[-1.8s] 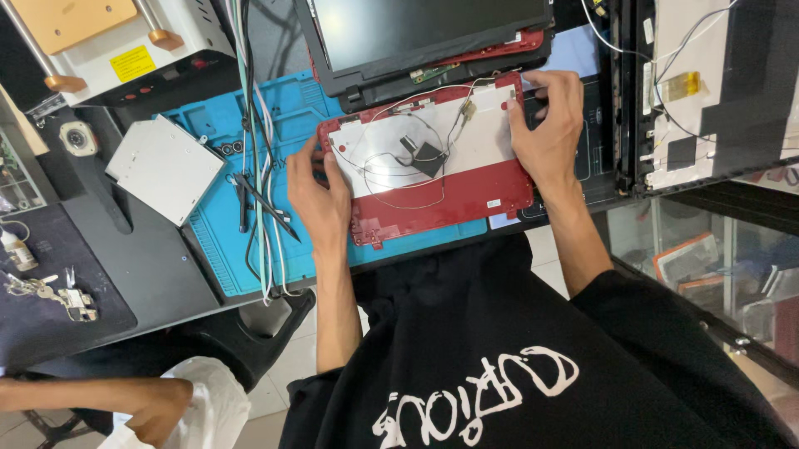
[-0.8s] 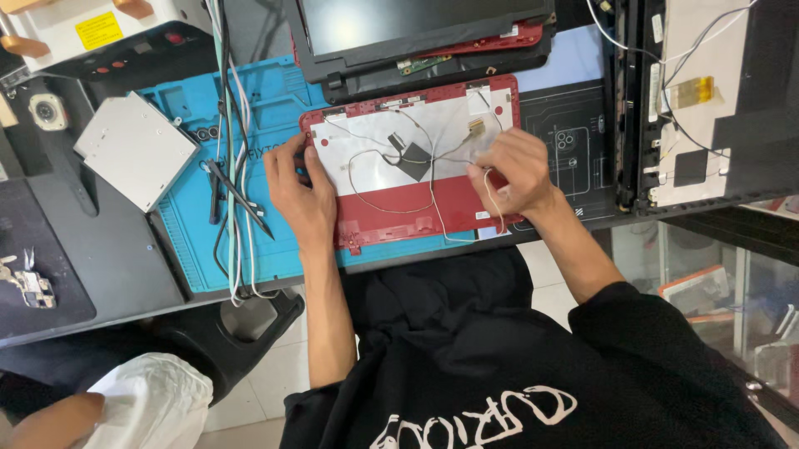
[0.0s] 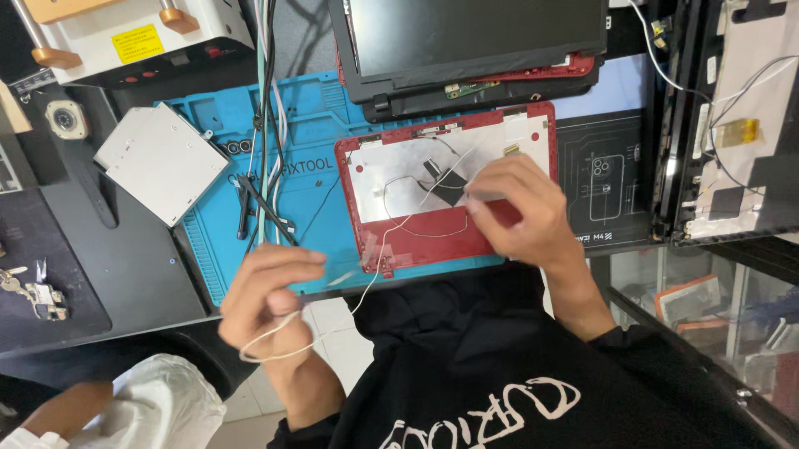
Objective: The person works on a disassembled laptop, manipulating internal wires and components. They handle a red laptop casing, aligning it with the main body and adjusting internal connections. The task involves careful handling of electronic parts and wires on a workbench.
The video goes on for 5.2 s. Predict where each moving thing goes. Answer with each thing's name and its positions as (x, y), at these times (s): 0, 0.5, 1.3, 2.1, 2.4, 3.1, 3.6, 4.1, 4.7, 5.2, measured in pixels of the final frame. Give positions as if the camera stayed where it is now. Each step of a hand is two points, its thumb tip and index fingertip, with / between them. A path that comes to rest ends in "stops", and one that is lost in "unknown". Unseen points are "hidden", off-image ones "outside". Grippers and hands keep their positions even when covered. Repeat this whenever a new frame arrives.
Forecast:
thin white antenna wire: (356, 306) (339, 175) stops
grey display cable with gold connector: (462, 191) (459, 182) (465, 176) (476, 172) (476, 172) (479, 173) stops
left hand: (291, 287)/(308, 266) (236, 297)/(213, 280) (413, 132)/(407, 132) (402, 136)/(402, 127) (416, 148)/(422, 123) (439, 149)/(434, 123) (436, 141)/(436, 119) (425, 149)/(433, 127) (435, 156)/(441, 130) (439, 159)/(447, 129)
right hand: (470, 197)/(472, 188) (467, 159)/(469, 125) (450, 143)/(460, 130) (453, 130)/(455, 123) (453, 130)/(456, 122) (452, 125)/(457, 118) (456, 125)/(459, 116) (459, 127)/(461, 120) (473, 131)/(474, 128) (474, 131)/(473, 128)

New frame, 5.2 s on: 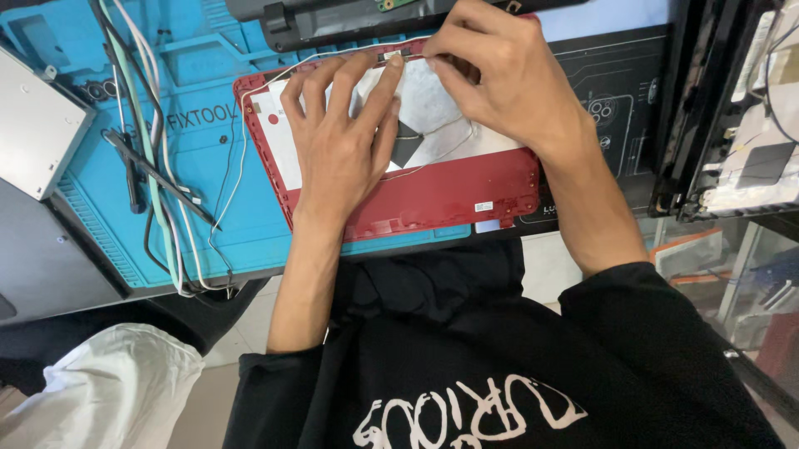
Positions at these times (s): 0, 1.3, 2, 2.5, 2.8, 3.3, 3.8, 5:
grey display cable with gold connector: (452, 123) (447, 118) (445, 117) (447, 114) (446, 110) (451, 113) (455, 115) (463, 111)
left hand: (393, 103)/(398, 58) (398, 102)/(410, 62) (399, 110)/(410, 62) (400, 109)/(405, 59) (404, 107)/(405, 58) (409, 109)/(411, 52) (424, 104)/(425, 51) (422, 104)/(432, 52)
right hand: (439, 59)/(437, 55) (434, 54)/(440, 47) (435, 44)/(439, 44) (454, 46)/(455, 40) (457, 46)/(460, 42) (455, 49)/(461, 45) (459, 48)/(461, 44) (480, 41)/(483, 39)

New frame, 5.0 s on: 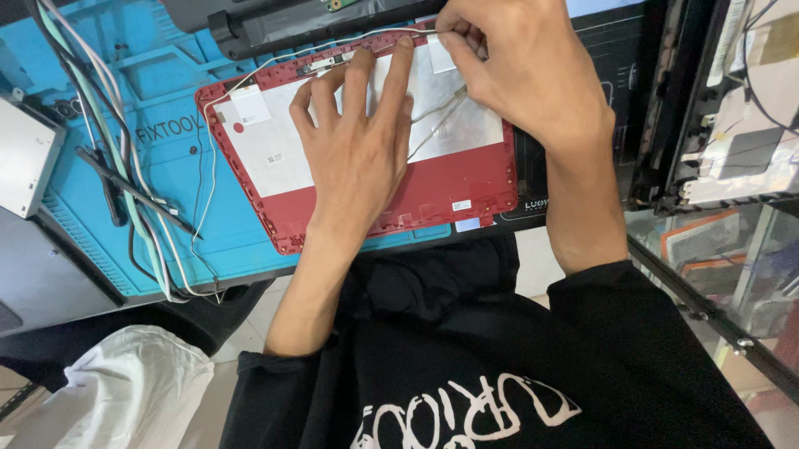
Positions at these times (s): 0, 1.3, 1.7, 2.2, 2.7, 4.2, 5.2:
left hand: (398, 105)/(400, 52) (407, 103)/(408, 44) (406, 107)/(405, 51) (410, 99)/(409, 45) (408, 105)/(408, 51) (404, 108)/(417, 50) (421, 109)/(425, 52)
right hand: (450, 35)/(453, 33) (449, 47)/(449, 41) (453, 29)/(453, 23) (454, 48)/(450, 42) (463, 30)/(459, 11) (463, 19)/(461, 10) (485, 31)/(485, 17)

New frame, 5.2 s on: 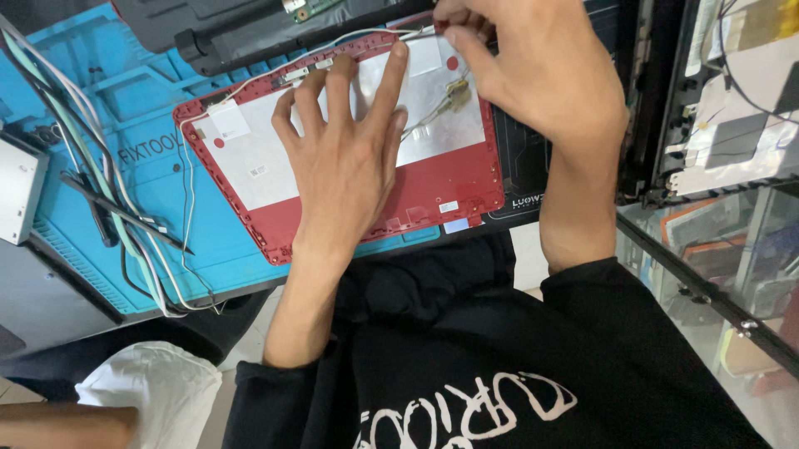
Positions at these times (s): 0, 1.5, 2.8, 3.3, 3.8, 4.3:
grey display cable with gold connector: (431, 115) (401, 133) (423, 96) (438, 96) (442, 95) (448, 91)
left hand: (401, 111)/(399, 55) (393, 132)/(388, 124) (377, 108)/(358, 56) stops
right hand: (458, 31)/(456, 17) (405, 162)/(397, 129) (421, 85)/(427, 91) (419, 26)/(424, 40) (437, 59)/(444, 70) (436, 35)/(439, 50)

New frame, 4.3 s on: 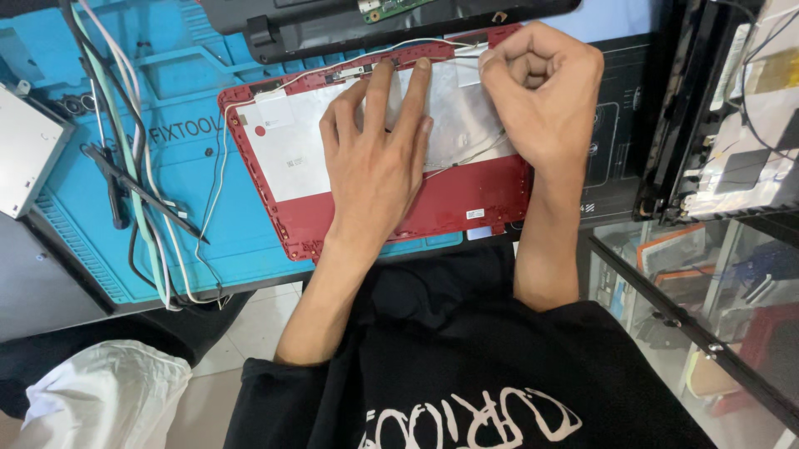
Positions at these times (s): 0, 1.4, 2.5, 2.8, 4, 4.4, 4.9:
grey display cable with gold connector: (494, 106) (503, 108) (518, 85) (515, 89) (506, 76) (511, 74) (526, 89)
left hand: (426, 119)/(423, 62) (422, 121)/(422, 65) (424, 115)/(437, 57) (425, 114)/(438, 60) (434, 121)/(437, 62) (437, 120)/(445, 66) (428, 124)/(462, 56)
right hand: (490, 54)/(491, 68) (491, 31)/(490, 44) (490, 49)/(502, 59) (490, 62)/(503, 69) (479, 30)/(493, 39) (482, 32)/(495, 41) (502, 54)/(514, 59)

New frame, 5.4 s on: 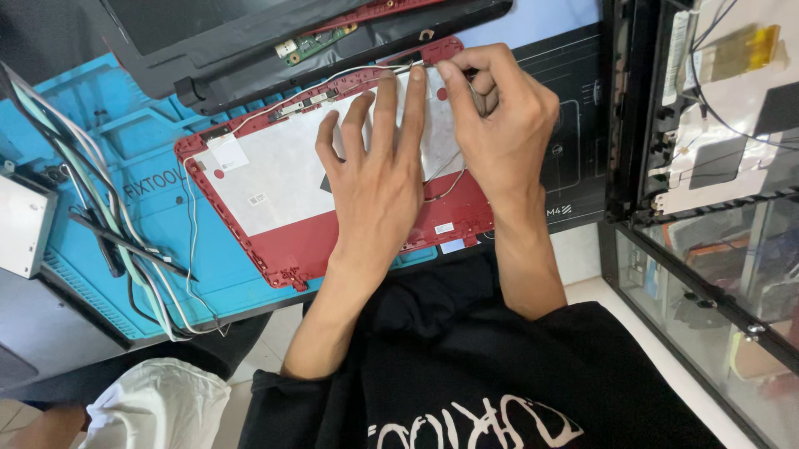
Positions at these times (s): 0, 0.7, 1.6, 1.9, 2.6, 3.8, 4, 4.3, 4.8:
grey display cable with gold connector: (474, 102) (471, 118) (483, 148) (483, 166) (478, 167) (472, 168) (473, 171) stops
left hand: (400, 152)/(412, 78) (406, 142)/(428, 70) (414, 142)/(437, 64) (414, 145)/(440, 65) (419, 134)/(438, 60) (430, 124)/(432, 61) (433, 126)/(433, 64) (421, 129)/(434, 59) (421, 124)/(443, 44)
right hand: (441, 62)/(457, 65) (462, 82)/(475, 82) (488, 58)/(501, 59) (468, 61)/(482, 54) (464, 40)/(480, 37) (448, 36)/(458, 30) (446, 38)/(456, 33) (460, 35)/(470, 34) (466, 56)/(474, 53)

